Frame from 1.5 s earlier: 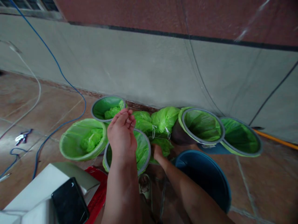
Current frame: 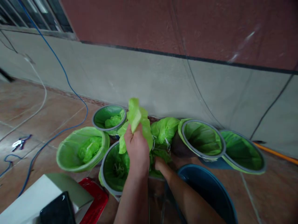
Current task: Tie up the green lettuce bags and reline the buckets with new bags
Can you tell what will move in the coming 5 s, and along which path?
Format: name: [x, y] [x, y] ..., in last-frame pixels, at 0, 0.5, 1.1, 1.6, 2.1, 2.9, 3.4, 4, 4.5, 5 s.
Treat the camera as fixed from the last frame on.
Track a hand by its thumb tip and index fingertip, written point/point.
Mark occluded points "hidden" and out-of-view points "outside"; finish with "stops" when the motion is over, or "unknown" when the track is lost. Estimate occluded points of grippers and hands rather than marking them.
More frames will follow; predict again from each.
green plastic bin bag: [136, 123] [187, 164] [260, 198] [260, 205] outside [248, 198] [270, 206] [257, 196] [240, 191] [237, 191]
left hand: [139, 123]/[141, 123] [169, 137]/[167, 131] [228, 160]/[220, 160] [237, 160]/[219, 139] outside/[277, 186] [205, 139]/[194, 137] [203, 140]/[192, 132] [199, 144]/[189, 140] [194, 141]/[184, 139] [192, 144]/[184, 142]

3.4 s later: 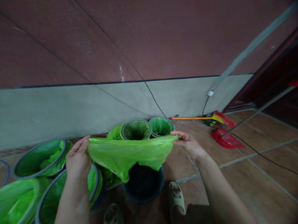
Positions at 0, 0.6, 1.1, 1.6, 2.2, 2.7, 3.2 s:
green plastic bin bag: [131, 154] [130, 153] [129, 156] [134, 157] [148, 166] [160, 156] [176, 158]
left hand: [91, 140]/[89, 138] [95, 143]/[92, 144] [93, 142]/[90, 144] [97, 145]/[96, 145] [144, 152]/[146, 152] [140, 158]/[142, 156] [126, 160]/[132, 161]
right hand: [172, 142]/[170, 133] [175, 136]/[174, 131] [165, 147]/[164, 142] [177, 137]/[175, 139] [146, 147]/[145, 149] [178, 127]/[178, 128] [212, 126]/[211, 128]

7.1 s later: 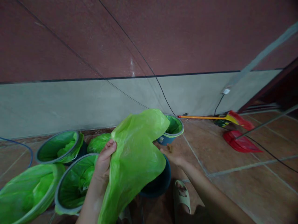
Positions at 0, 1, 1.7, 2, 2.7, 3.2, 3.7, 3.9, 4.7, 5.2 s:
green plastic bin bag: [134, 156] [144, 157] [161, 147] [151, 139] [153, 156] [153, 161] [139, 156] [137, 156] [153, 174] [154, 172]
left hand: [118, 142]/[120, 140] [110, 140]/[107, 140] [119, 148]/[120, 135] [114, 143]/[116, 142] [112, 136]/[113, 140] [119, 157]/[117, 140] [112, 147]/[108, 142] [112, 147]/[109, 140] [146, 164]/[148, 154] [154, 171]/[157, 166]

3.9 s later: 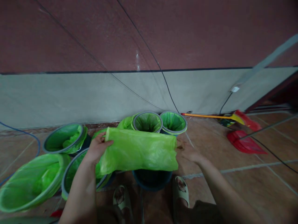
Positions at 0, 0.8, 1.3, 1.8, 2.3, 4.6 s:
green plastic bin bag: [140, 151] [155, 169] [156, 167] [150, 162] [152, 163] [152, 169]
left hand: [116, 141]/[112, 134] [148, 159]/[150, 150] [156, 166]/[158, 162] [156, 162]/[159, 164] [152, 157]/[154, 157] [137, 151]/[137, 151]
right hand: [175, 149]/[171, 142] [159, 174]/[155, 168] [164, 161]/[161, 154] [161, 159]/[157, 157] [162, 162]/[157, 152] [163, 148]/[163, 146]

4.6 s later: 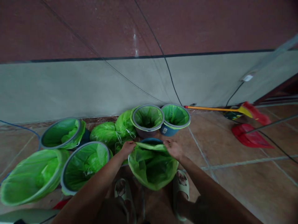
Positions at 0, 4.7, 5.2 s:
green plastic bin bag: [153, 166] [150, 160] [149, 163]
right hand: [164, 143]/[164, 141] [175, 162]/[171, 166] [168, 149]/[166, 146]

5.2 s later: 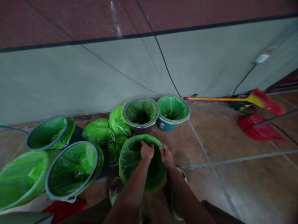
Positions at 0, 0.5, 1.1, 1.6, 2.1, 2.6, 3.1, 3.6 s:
green plastic bin bag: [141, 163] [139, 162] [147, 159] [146, 159] [145, 161] stops
dark blue plastic bucket: [142, 164] [141, 163] [147, 161] [147, 160] [146, 162] stops
left hand: [151, 144]/[144, 142] [154, 149]/[154, 150] [145, 149]/[142, 146] [154, 146]/[149, 140] [162, 153]/[164, 153] [150, 143]/[144, 142] [149, 146]/[150, 147] [147, 145]/[147, 146]
right hand: [162, 147]/[161, 144] [164, 152]/[166, 148] [160, 142]/[160, 140] [170, 136]/[168, 138] [162, 143]/[161, 142] [161, 132]/[159, 132] [153, 139]/[151, 135] [154, 131]/[153, 130]

